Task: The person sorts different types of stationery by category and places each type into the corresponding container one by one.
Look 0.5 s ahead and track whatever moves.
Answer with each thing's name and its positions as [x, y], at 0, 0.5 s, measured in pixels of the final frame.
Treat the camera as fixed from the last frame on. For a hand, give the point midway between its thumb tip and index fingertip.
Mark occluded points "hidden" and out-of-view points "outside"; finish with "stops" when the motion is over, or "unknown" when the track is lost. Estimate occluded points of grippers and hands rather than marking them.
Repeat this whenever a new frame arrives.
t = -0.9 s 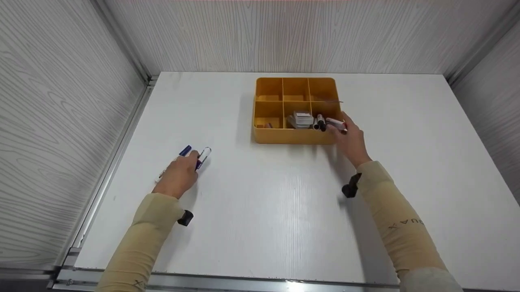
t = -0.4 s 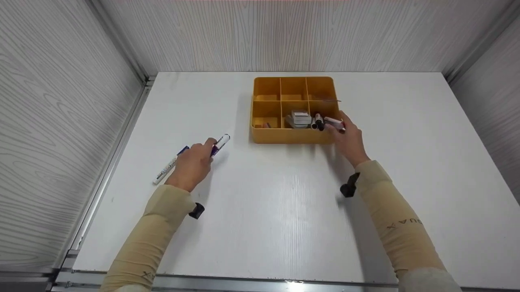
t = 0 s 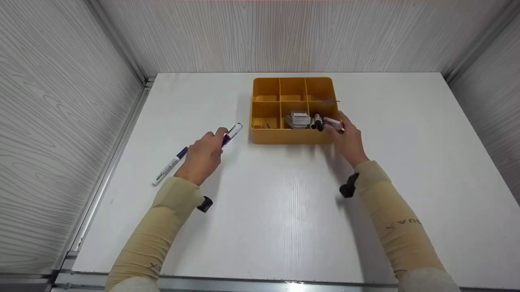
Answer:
purple marker with white cap: [228, 136] [247, 123]
left hand: [221, 136] [239, 125]

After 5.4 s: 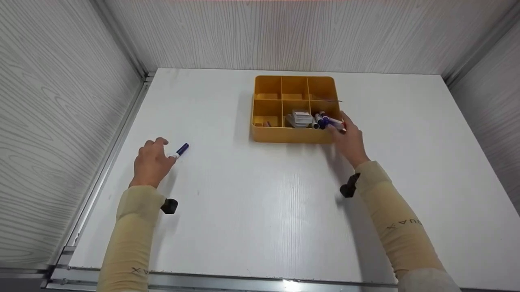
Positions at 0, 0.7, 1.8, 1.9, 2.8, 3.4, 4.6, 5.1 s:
white marker with blue cap: [176, 156] [176, 156] [172, 162] [175, 161] [211, 134] [257, 115] [319, 105] hidden
left hand: [167, 147] [155, 176] [157, 174] [159, 172] [193, 145] [236, 123] [296, 98] [308, 99]

